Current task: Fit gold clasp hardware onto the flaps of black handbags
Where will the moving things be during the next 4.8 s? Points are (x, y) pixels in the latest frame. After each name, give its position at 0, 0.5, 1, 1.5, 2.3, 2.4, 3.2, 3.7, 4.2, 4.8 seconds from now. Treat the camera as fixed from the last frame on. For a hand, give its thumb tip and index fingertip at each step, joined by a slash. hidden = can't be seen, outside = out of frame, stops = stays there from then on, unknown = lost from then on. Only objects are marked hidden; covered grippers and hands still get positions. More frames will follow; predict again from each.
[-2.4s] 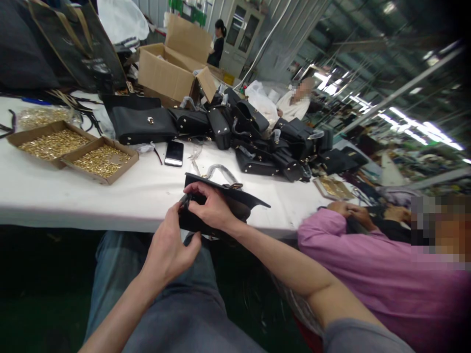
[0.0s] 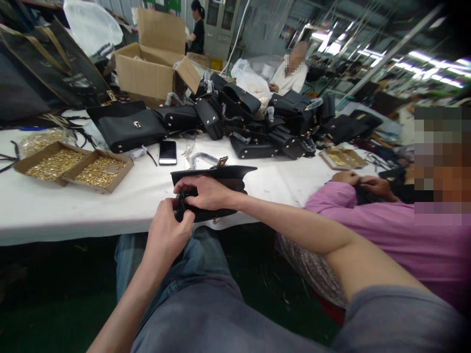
left hand: (188, 208)/(181, 204) (173, 207)/(174, 208) (168, 206)/(165, 216) (169, 204)/(166, 215) (171, 199)/(163, 208) (171, 198)/(163, 207) (172, 198)/(166, 206) (173, 199)/(167, 207) stops
right hand: (189, 199)/(176, 194) (181, 205)/(168, 200) (177, 204)/(164, 196) (176, 202)/(164, 196) (178, 196)/(165, 192) (178, 195)/(165, 191) (180, 195)/(168, 190) stops

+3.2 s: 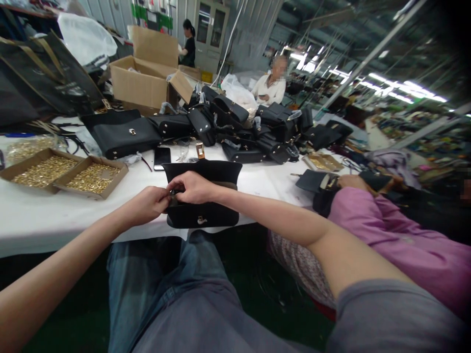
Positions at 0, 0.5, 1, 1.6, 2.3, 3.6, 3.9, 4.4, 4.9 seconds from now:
left hand: (170, 200)/(164, 208) (171, 201)/(165, 210) (174, 201)/(165, 209) (172, 204)/(163, 212) (174, 205)/(166, 213) (177, 202)/(172, 208) (179, 201)/(174, 208) stops

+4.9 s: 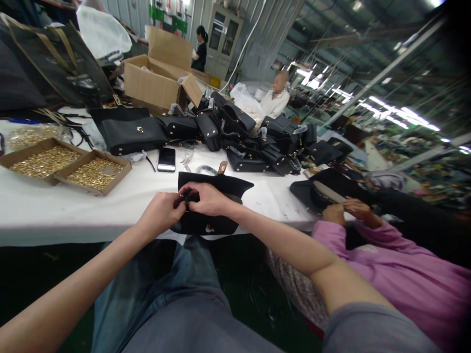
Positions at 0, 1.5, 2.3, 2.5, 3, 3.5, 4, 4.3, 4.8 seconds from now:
right hand: (189, 204)/(179, 195) (192, 203)/(187, 192) (187, 202)/(181, 203) (186, 203)/(182, 204) (188, 203)/(186, 206) (186, 203)/(185, 203) stops

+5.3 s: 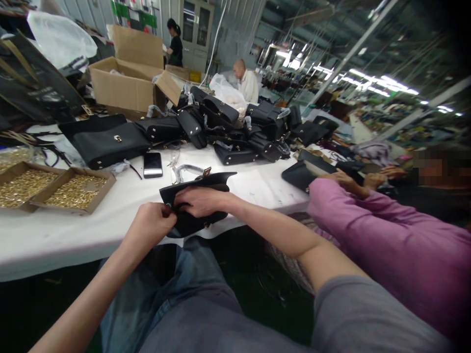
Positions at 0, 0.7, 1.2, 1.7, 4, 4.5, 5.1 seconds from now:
left hand: (173, 217)/(172, 225) (175, 209)/(173, 212) (177, 211)/(172, 223) (171, 213)/(167, 220) unknown
right hand: (182, 208)/(176, 213) (185, 208)/(178, 207) (182, 207)/(177, 207) (180, 209)/(174, 208) (16, 199)/(19, 191) outside (157, 202)/(149, 204)

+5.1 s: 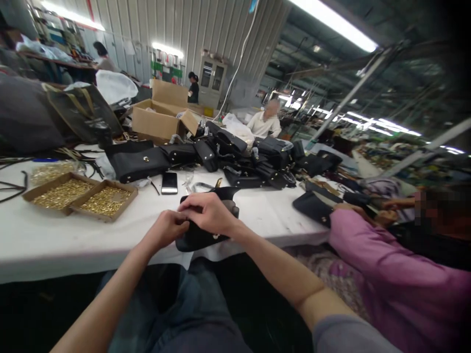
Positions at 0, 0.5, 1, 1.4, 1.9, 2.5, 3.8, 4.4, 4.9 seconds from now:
left hand: (186, 224)/(182, 230) (186, 224)/(183, 233) (185, 225)/(183, 234) (186, 225)/(183, 234) (187, 224)/(186, 233) (189, 222)/(188, 229) (195, 220)/(193, 227) stops
right hand: (183, 213)/(177, 213) (196, 215)/(191, 219) (198, 220)/(191, 223) (197, 221)/(192, 223) (199, 220)/(193, 223) (198, 219)/(194, 221) (196, 221)/(192, 216) (194, 223)/(195, 221) (195, 223)/(191, 219)

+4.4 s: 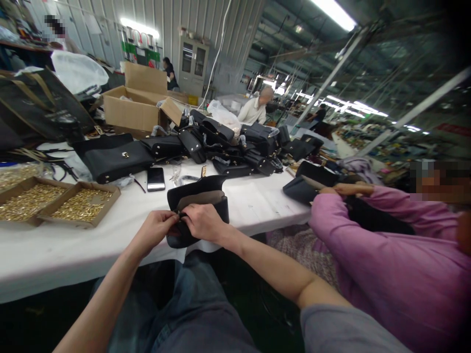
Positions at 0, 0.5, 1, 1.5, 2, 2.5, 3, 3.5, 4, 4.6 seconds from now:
black flap handbag with gold clasp: (197, 214) (198, 212) (198, 212) (201, 214) (202, 217) (201, 220) (200, 224) (200, 222) (209, 212) (209, 215)
left hand: (184, 216)/(182, 224) (183, 215)/(182, 224) (179, 213)/(180, 223) (179, 231)/(175, 219) (190, 243)/(168, 215) (190, 239)/(174, 222) (189, 242)/(174, 222) (188, 240)/(174, 222) (179, 249)/(164, 237) (205, 271)/(188, 243)
right hand: (184, 218)/(185, 216) (185, 218)/(180, 215) (183, 216)/(179, 214) (184, 215)/(180, 216) (182, 218)/(176, 219) (182, 224)/(175, 222) (182, 226)/(177, 225) (180, 230)/(179, 226) (191, 201)/(190, 200) (188, 191)/(191, 198)

